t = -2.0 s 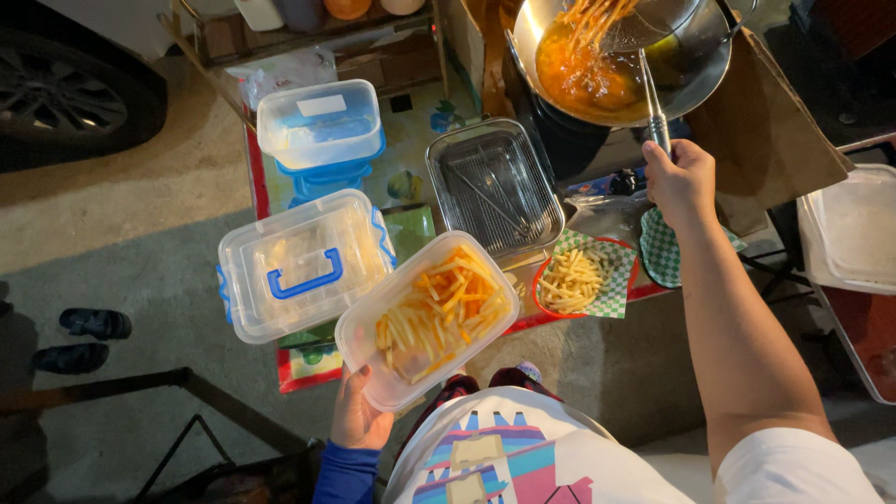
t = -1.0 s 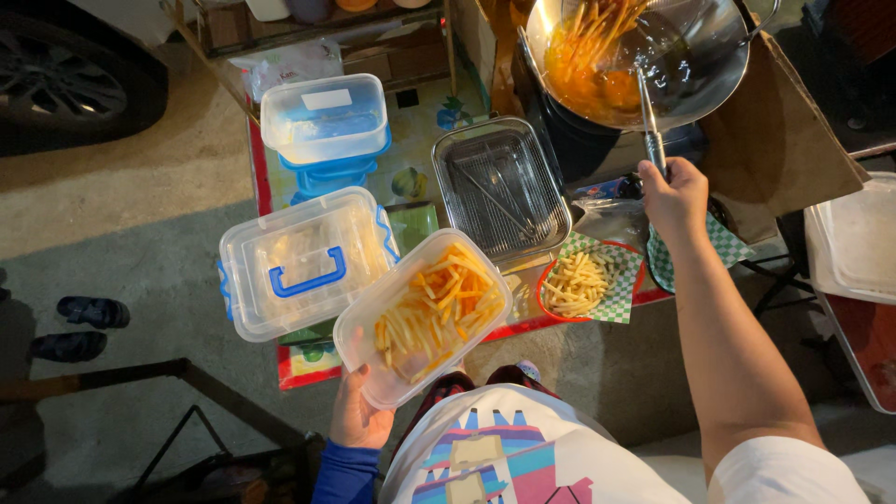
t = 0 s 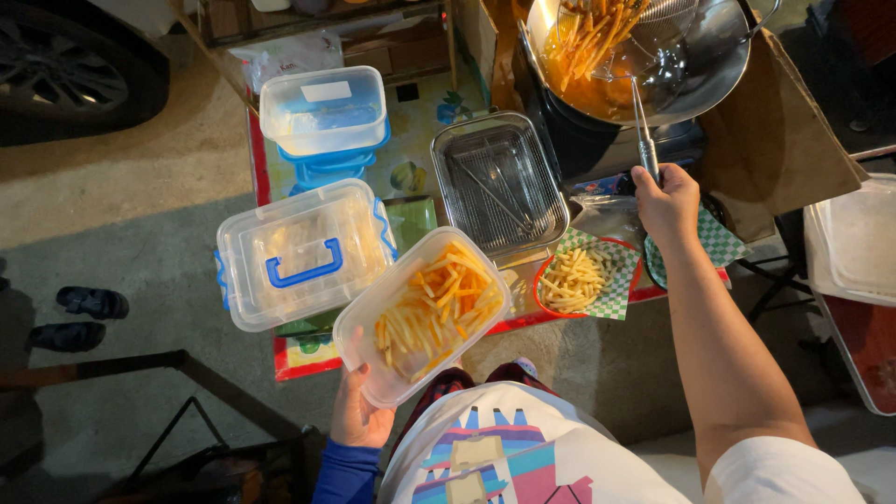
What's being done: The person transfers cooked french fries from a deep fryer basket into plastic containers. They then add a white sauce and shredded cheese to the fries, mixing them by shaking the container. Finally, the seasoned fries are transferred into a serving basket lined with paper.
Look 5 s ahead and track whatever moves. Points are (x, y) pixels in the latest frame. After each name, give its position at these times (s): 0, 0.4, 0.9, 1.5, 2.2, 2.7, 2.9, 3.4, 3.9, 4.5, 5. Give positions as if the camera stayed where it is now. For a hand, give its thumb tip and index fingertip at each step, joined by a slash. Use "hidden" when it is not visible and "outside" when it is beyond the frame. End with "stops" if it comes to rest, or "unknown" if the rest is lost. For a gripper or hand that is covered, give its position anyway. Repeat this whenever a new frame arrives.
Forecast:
translucent rectangular plastic container: (421, 316) (420, 318) (420, 317) (423, 319) (426, 319) (427, 318) (427, 321) (423, 328) (423, 339) (436, 336) (500, 313)
round wire skimmer with metal handle: (634, 78) (631, 76) (632, 76) (667, 31) (680, 28) (696, 26) (668, 48) (602, 81) (495, 177) (496, 188) (500, 190)
pile of orange-seasoned fries: (435, 308) (434, 309) (434, 308) (437, 311) (439, 312) (441, 311) (441, 314) (437, 321) (434, 333) (447, 330) (503, 307)
bunch of dark golden fries: (595, 38) (593, 35) (595, 36) (610, 10) (635, 12) (632, 19) (630, 22) (562, 43) (459, 150) (469, 155) (472, 154)
left hand: (363, 369)/(363, 327) (362, 371)/(363, 329) (363, 371)/(363, 330) (363, 372)/(364, 330) (369, 370)/(369, 328) (368, 371)/(369, 329) (370, 375)/(369, 333) (366, 384)/(363, 344) (365, 395)/(364, 352) (378, 388)/(378, 347) (433, 359)/(428, 301)
right hand: (636, 168)/(638, 176) (634, 168)/(637, 174) (635, 166)/(637, 174) (658, 137)/(660, 147) (671, 138)/(671, 149) (683, 121)/(680, 135) (663, 145)/(664, 158) (633, 186)/(631, 200) (547, 248)/(552, 257) (524, 252)/(542, 240) (600, 284)/(578, 255)

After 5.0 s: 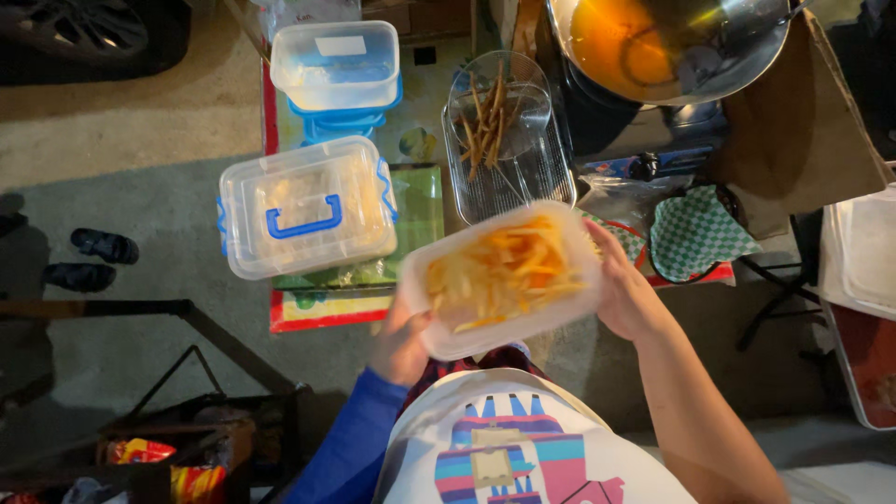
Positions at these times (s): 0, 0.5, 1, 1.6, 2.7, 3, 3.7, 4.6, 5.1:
translucent rectangular plastic container: (501, 280) (626, 283) (583, 282) (644, 268) (649, 287) (640, 277) (619, 273) (623, 293) (626, 280)
pile of orange-seasoned fries: (504, 274) (616, 287) (569, 286) (625, 262) (638, 277) (626, 272) (614, 273) (604, 296) (615, 280)
left hand: (428, 317)/(429, 262) (492, 295)/(499, 267) (508, 260)/(521, 248) (563, 260)/(571, 231) (558, 267)/(569, 243) (567, 261)/(576, 242) (548, 253)/(552, 231) (568, 273)/(564, 251) (560, 280)/(557, 246)
right hand: (607, 259)/(588, 230) (718, 290)/(697, 263) (682, 297)/(665, 274) (744, 292)/(721, 263) (740, 325)/(738, 295) (736, 301)/(722, 271) (720, 303)/(710, 275) (710, 293)/(686, 283) (724, 296)/(707, 275)

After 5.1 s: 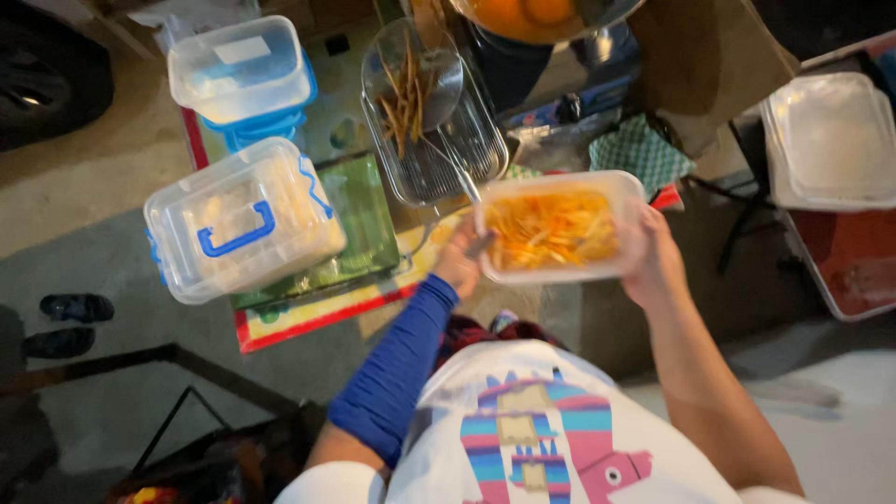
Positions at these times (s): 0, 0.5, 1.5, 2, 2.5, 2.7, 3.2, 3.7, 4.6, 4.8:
translucent rectangular plastic container: (561, 227) (532, 235) (634, 225) (586, 257) (567, 234) (552, 236) (575, 233) (644, 206) (703, 163) (700, 156)
pile of orange-seasoned fries: (552, 230) (507, 244) (620, 223) (572, 261) (553, 218) (542, 230) (564, 220) (620, 210) (686, 163) (678, 157)
left hand: (500, 243)/(493, 210) (456, 225)/(462, 212) (447, 266)/(446, 243) (462, 264)/(469, 245) (480, 256)/(479, 207) (477, 252)/(478, 214) (484, 260)/(489, 216) (481, 243)/(483, 217) (414, 267)/(418, 251) (413, 267)/(418, 251)
right hand: (652, 220)/(637, 204) (614, 222)/(596, 212) (707, 241)/(696, 216) (661, 242)/(646, 221) (649, 232)/(632, 208) (644, 231)/(623, 215) (660, 233)/(647, 207) (724, 230)/(723, 193) (743, 167)/(776, 128) (725, 161)/(753, 121)

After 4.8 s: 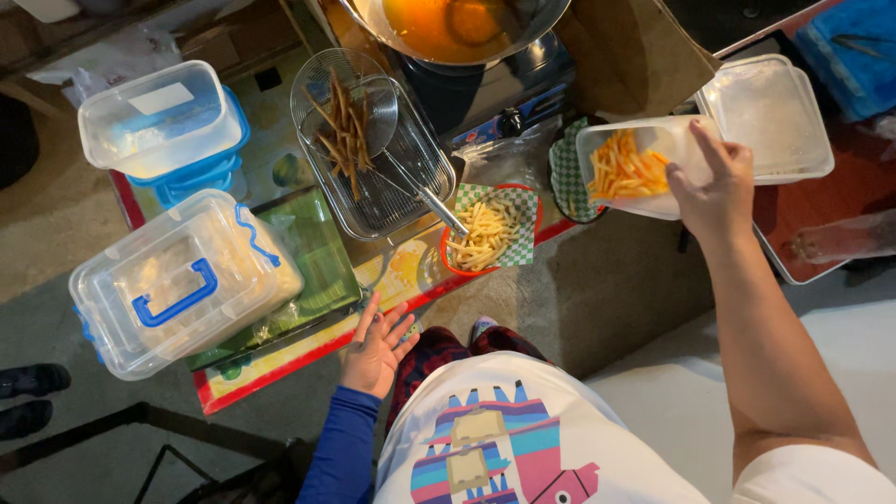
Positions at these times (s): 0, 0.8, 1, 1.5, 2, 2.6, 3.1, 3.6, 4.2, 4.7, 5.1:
translucent rectangular plastic container: (647, 167) (638, 167) (648, 159) (707, 124) (729, 115) (307, 332) (68, 383) (106, 292) (241, 180) (109, 274) (40, 314)
black oval serving basket with checkered paper: (577, 168) (577, 168) (577, 168) (619, 173) (596, 163) (402, 251) (309, 297) (282, 287) (141, 366) outside outside
pile of orange-seasoned fries: (626, 169) (604, 181) (603, 185) (620, 186) (579, 181) (438, 225) (406, 237) (390, 234) (295, 297) (118, 358) (75, 370)
left hand: (373, 316)/(378, 293) (518, 298)/(521, 285) (585, 257)/(581, 248) (583, 229)/(574, 217) (547, 221)/(543, 203) (431, 261)/(427, 236) (379, 288)/(379, 261) (365, 285)/(366, 263) (276, 371)/(276, 350) (129, 437)/(118, 425) (68, 459)/(63, 439)
right hand: (671, 170)/(693, 129) (636, 181)/(643, 138) (635, 192)/(642, 142) (648, 199)/(661, 149) (669, 202)/(675, 140) (527, 225)/(494, 174) (464, 234)/(412, 191) (441, 202)/(411, 147) (447, 130)/(423, 123) (340, 231)/(350, 216) (282, 297)/(302, 252)

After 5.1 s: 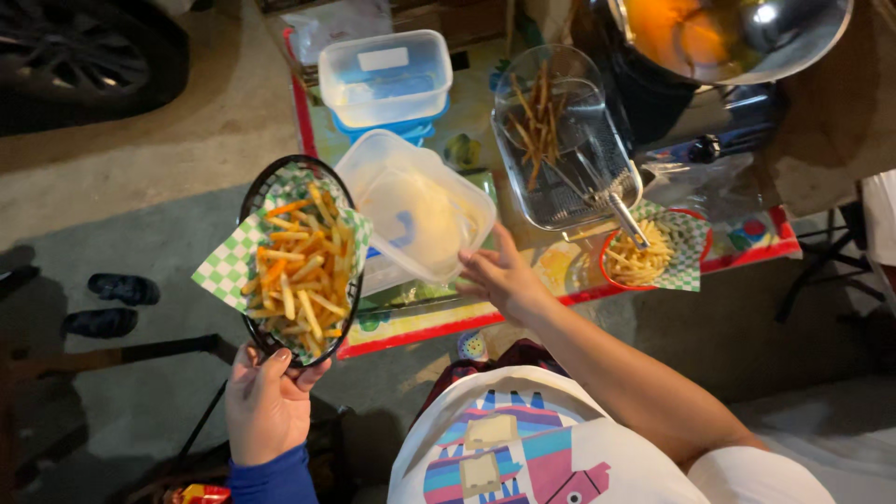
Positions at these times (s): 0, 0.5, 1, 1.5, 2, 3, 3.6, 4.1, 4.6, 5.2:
black oval serving basket with checkered paper: (298, 260) (447, 244) (525, 287) (513, 280) (509, 269) (513, 256) (516, 253) (511, 243) (515, 230) (531, 227)
metal tongs: hidden hidden hidden (570, 187) (619, 174) (577, 161) (572, 153) (595, 142) (624, 118) (597, 156)
pile of orange-seasoned fries: (302, 270) (448, 257) (527, 294) (515, 288) (509, 277) (512, 263) (514, 261) (510, 250) (513, 236) (529, 234)
bunch of dark golden fries: (538, 126) (538, 126) (538, 126) (538, 126) (538, 126) (538, 126) (538, 126) (540, 141) (568, 128) (546, 168)
left hand: (283, 349)/(280, 330) (423, 339)/(416, 301) (520, 369)/(506, 347) (508, 352)/(495, 334) (498, 336)/(487, 316) (501, 318)/(486, 298) (503, 316)/(486, 295) (495, 302)/(478, 283) (498, 286)/(484, 266) (510, 283)/(495, 260)
right hand: (472, 258)/(484, 222) (608, 182)/(606, 180) (546, 187)/(559, 188) (590, 195)/(588, 184) (649, 188)/(661, 172) (604, 166)/(608, 183) (597, 163)/(598, 169) (638, 154)/(637, 159) (684, 121)/(682, 124) (632, 157)/(635, 150)

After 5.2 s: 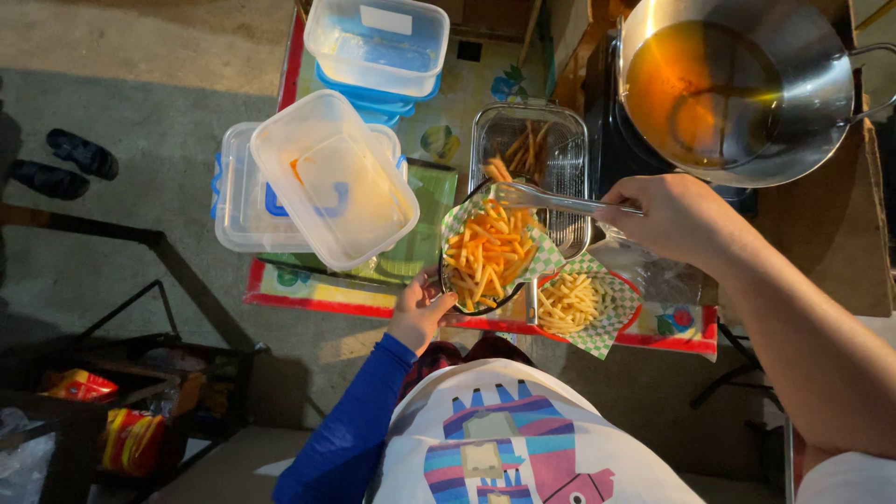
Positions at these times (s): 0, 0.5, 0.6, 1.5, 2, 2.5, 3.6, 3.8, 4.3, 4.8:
black oval serving basket with checkered paper: (491, 248) (465, 254) (459, 262) (461, 265) (466, 252) (478, 255) (475, 252) (475, 252) (471, 255) (442, 290)
metal tongs: (567, 203) (589, 172) (581, 178) (562, 161) (585, 162) (554, 216) (588, 231) (593, 222) (576, 205) (566, 189)
pile of orange-seasoned fries: (487, 253) (463, 260) (456, 268) (458, 272) (464, 259) (474, 262) (471, 260) (471, 258) (467, 260) (439, 298)
bunch of dark golden fries: (510, 196) (475, 214) (468, 223) (467, 227) (474, 214) (492, 215) (491, 210) (488, 208) (489, 206) (454, 244)
left hand: (450, 295)/(446, 267) (430, 309)/(427, 286) (425, 315)/(421, 290) (428, 321)/(422, 294) (434, 306)/(430, 281) (441, 305)/(439, 278) (439, 306)/(436, 280) (439, 306)/(434, 280) (435, 308)/(431, 284) (411, 349)/(406, 322)
right hand: (597, 217)/(606, 211) (618, 195)/(623, 189) (609, 196)/(614, 195) (579, 180)/(585, 183) (618, 191)/(623, 186) (595, 237)/(595, 223) (633, 255)/(639, 238) (634, 252)/(638, 235) (618, 246)/(622, 234) (596, 205)/(604, 232)

